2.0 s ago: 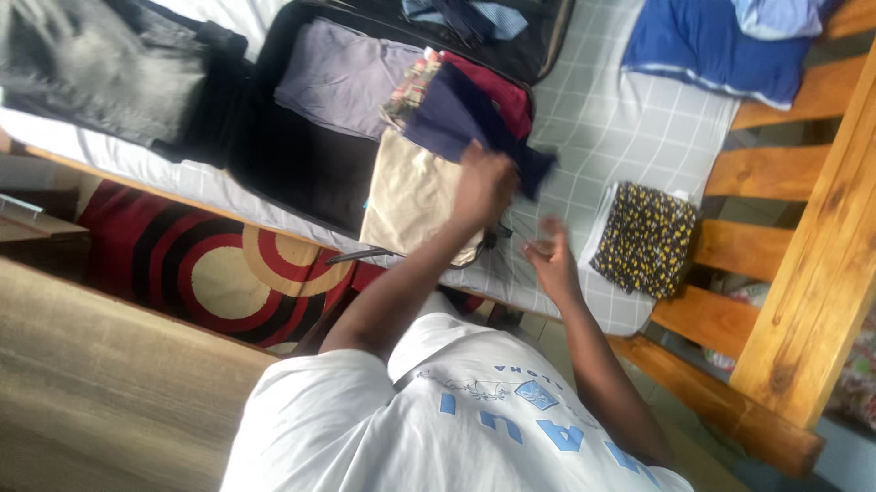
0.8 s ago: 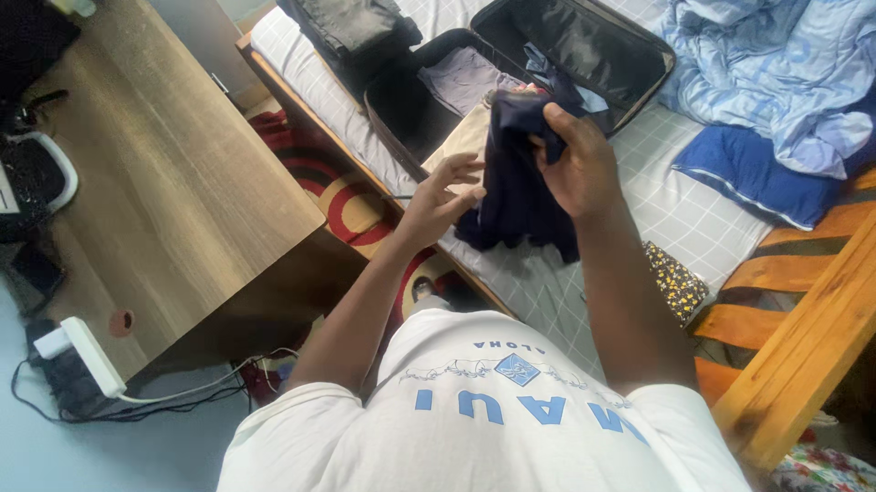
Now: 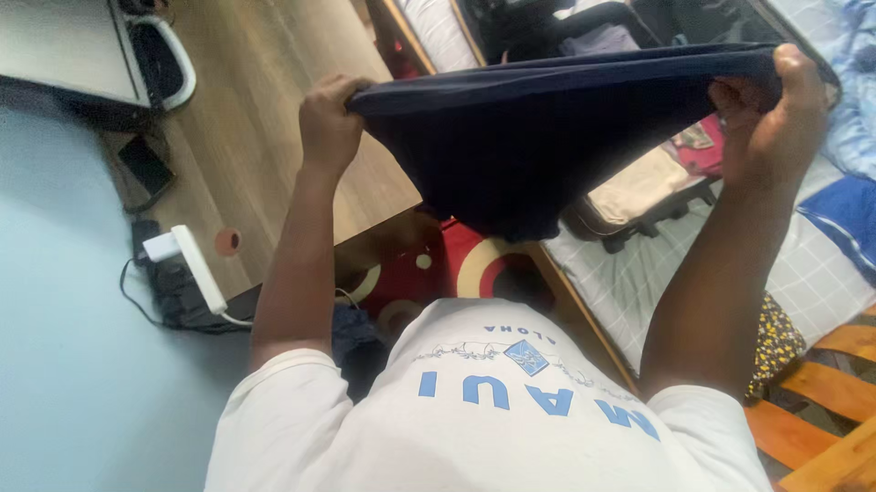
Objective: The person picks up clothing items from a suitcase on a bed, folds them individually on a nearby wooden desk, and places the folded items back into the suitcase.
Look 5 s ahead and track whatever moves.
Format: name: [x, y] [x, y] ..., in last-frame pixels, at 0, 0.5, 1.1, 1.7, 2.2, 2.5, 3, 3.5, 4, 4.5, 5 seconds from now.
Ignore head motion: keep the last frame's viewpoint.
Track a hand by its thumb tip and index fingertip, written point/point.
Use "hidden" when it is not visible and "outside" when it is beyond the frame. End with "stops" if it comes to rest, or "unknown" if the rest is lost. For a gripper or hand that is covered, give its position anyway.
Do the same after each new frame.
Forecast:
navy blue T-shirt: [527, 137] [489, 163] [325, 129] [305, 105] [297, 108] [313, 111] [308, 120] [313, 130] [320, 133] [313, 133] [309, 131]
left hand: [365, 103]/[375, 92] [287, 207]/[299, 203] [123, 166]/[124, 135] [217, 57]/[171, 41] [284, 184]/[254, 169] [286, 225]/[255, 216] [325, 214]/[308, 199] [329, 238]/[324, 244] [411, 205]/[426, 190] [424, 214]/[438, 193] [277, 269]/[273, 269]
right hand: [784, 68]/[764, 67] [745, 73]/[727, 72] [499, 10]/[491, 36] outside/[359, 8] [358, 134]/[365, 104] [365, 174]/[354, 150] [395, 154]/[392, 135] [463, 149]/[462, 151] [447, 149]/[438, 154] [411, 174]/[410, 160] [281, 235]/[283, 231]

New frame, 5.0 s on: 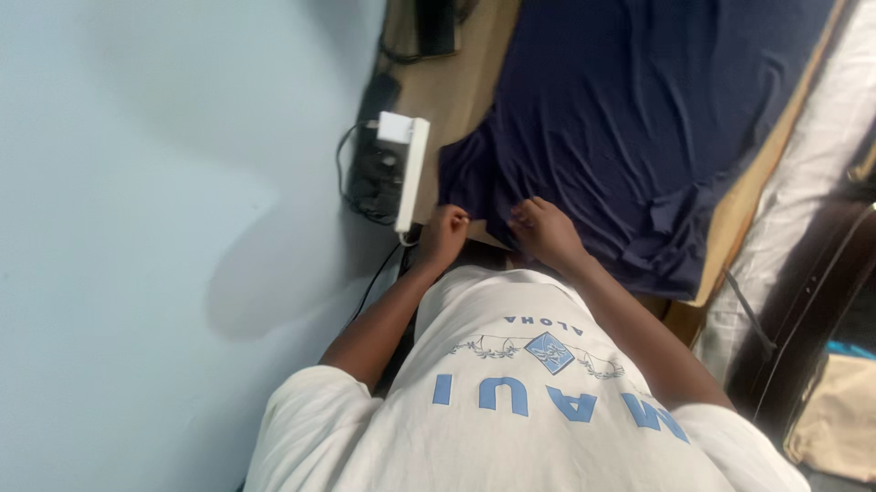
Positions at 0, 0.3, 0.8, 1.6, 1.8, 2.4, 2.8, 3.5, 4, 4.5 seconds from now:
navy blue T-shirt: [637, 130] [611, 126] [619, 137] [615, 146] [624, 144] [613, 152] [602, 172] [624, 204] [631, 143] [627, 137]
left hand: [470, 223]/[465, 214] [456, 203]/[444, 189] [472, 172]/[471, 165] [482, 226]/[490, 211] [480, 228]/[487, 217] [501, 258]/[518, 204] [479, 243]/[508, 222] [456, 258]/[487, 256] [516, 126]/[531, 94] [481, 244]/[503, 203]
right hand: [513, 223]/[515, 216] [493, 227]/[492, 212] [522, 217]/[513, 218] [528, 174]/[535, 154] [573, 141]/[570, 140] [622, 261]/[632, 240] [661, 297]/[665, 265] [675, 338]/[673, 307] [712, 214]/[734, 184] [641, 292]/[657, 262]

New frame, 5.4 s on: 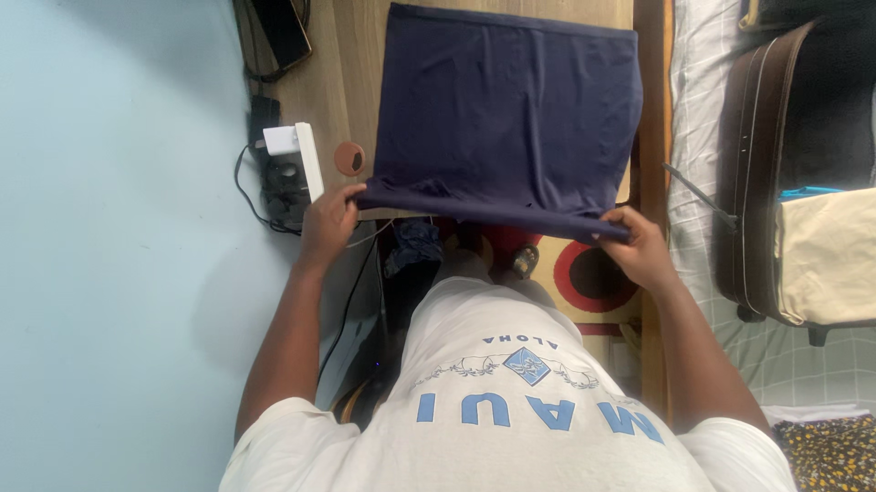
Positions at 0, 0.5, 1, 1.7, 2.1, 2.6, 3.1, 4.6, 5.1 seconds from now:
navy blue T-shirt: [504, 126] [507, 103] [501, 93] [478, 98] [477, 101] [476, 137] [474, 125] [613, 105] [551, 117]
left hand: [353, 202]/[362, 186] [390, 74]/[391, 53] [436, 115]/[427, 74] [385, 203]/[394, 169] [377, 187]/[380, 176] [346, 143]/[346, 125] [467, 148]/[460, 110] [610, 107]/[598, 78] [494, 155]/[507, 145]
right hand: [597, 237]/[600, 226] [625, 131]/[637, 124] [554, 136]/[593, 106] [576, 177]/[564, 144] [586, 167]/[585, 148] [598, 105]/[596, 96] [592, 118]/[619, 105] [716, 81]/[701, 81] [593, 109]/[588, 110]

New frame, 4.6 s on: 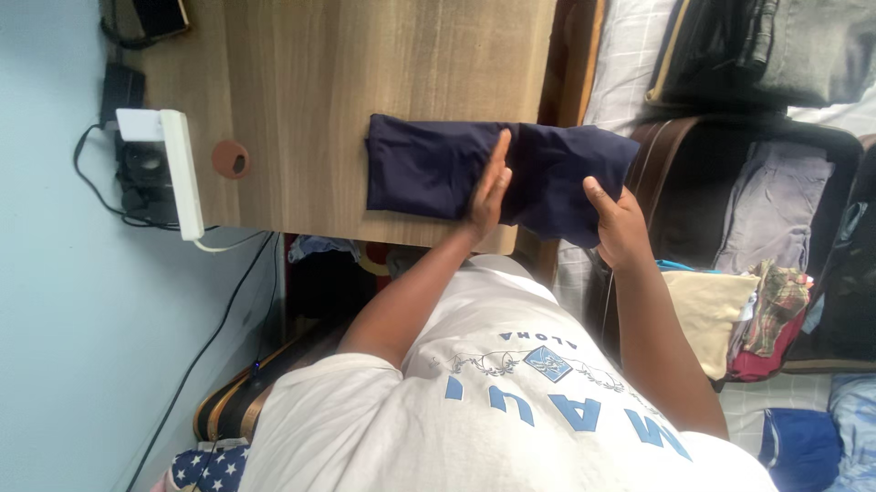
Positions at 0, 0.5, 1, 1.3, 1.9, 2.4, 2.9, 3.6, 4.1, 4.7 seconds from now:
navy blue T-shirt: [504, 175] [448, 171] [443, 165] [440, 167] [501, 350] [571, 468] [630, 486] [640, 477] stops
left hand: [504, 172]/[501, 137] [391, 191]/[408, 180] [381, 161]/[373, 148] [405, 173]/[389, 152] [470, 324]/[486, 308] [577, 433]/[588, 432] [654, 462]/[657, 466] [562, 392]/[564, 389] [560, 384]/[564, 380] [695, 338]/[693, 337]
right hand: [590, 181]/[582, 173] [482, 179]/[480, 174] [494, 166]/[523, 156] [476, 194]/[492, 188] [527, 393]/[528, 369] outside/[566, 488] outside/[595, 486] [582, 444]/[579, 430] [603, 438]/[601, 426] [667, 412]/[662, 396]

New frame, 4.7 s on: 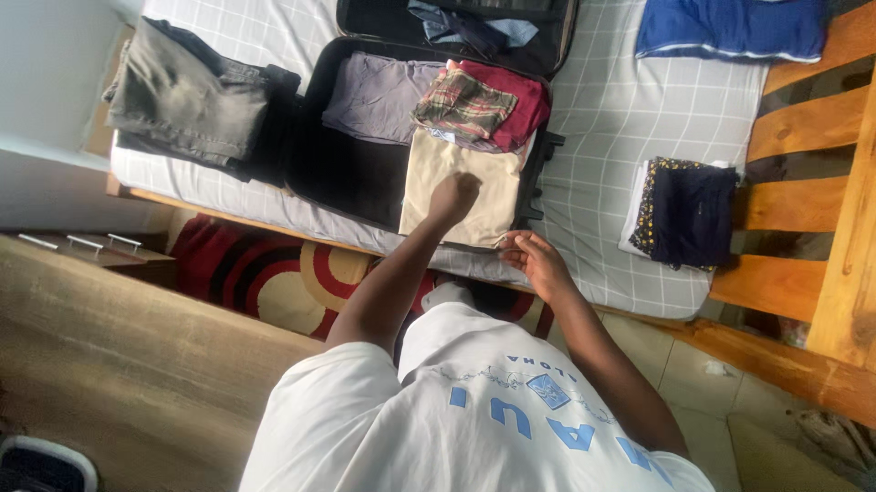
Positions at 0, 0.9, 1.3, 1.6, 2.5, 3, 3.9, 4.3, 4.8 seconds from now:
plaid boxer shorts: [464, 104] [505, 153] [438, 229] [433, 271] [274, 388] [225, 460] outside outside [184, 394]
left hand: [475, 186]/[478, 185] [457, 158]/[457, 145] [418, 253]/[425, 247] [389, 309]/[395, 301] [137, 487]/[140, 469] outside outside outside outside
right hand: [521, 238]/[509, 237] [528, 179]/[523, 159] [496, 234]/[495, 206] [463, 269]/[458, 255] [247, 445]/[244, 431] [219, 477]/[202, 466] [166, 466]/[174, 441] outside [263, 376]/[256, 379]

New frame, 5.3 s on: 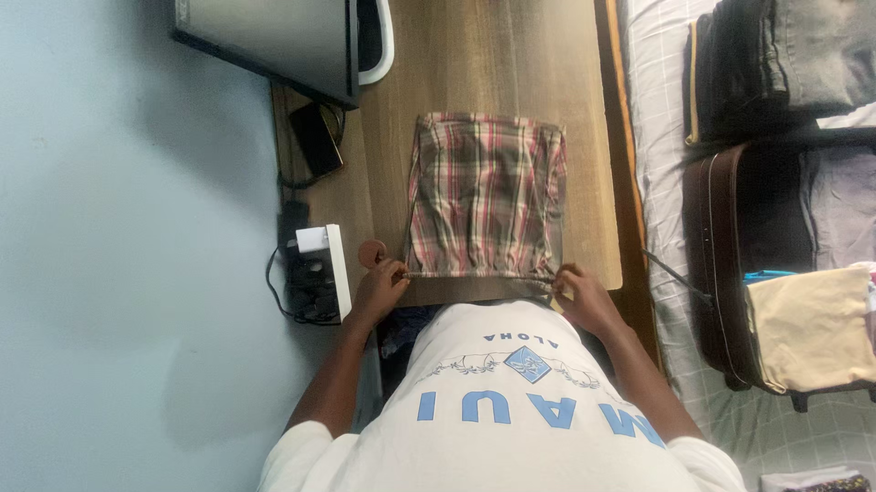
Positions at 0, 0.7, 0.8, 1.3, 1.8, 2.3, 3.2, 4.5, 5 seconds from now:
plaid boxer shorts: [486, 198] [502, 199] [491, 195] [478, 190] [486, 194] [491, 192] [538, 94] [560, 145] [567, 196]
left hand: [407, 279]/[404, 273] [440, 162]/[436, 154] [481, 201]/[479, 193] [561, 244]/[547, 219] [550, 249]/[550, 234] [558, 219]/[554, 212] [577, 119]/[567, 120] [556, 178]/[526, 165] [532, 205]/[534, 196]
right hand: [554, 294]/[555, 289] [582, 195]/[596, 178] [574, 198]/[590, 181] [552, 187]/[554, 184] [554, 179]/[554, 179] [537, 144]/[533, 143] [530, 42]/[519, 40] [576, 116]/[548, 118] [599, 178]/[576, 172]

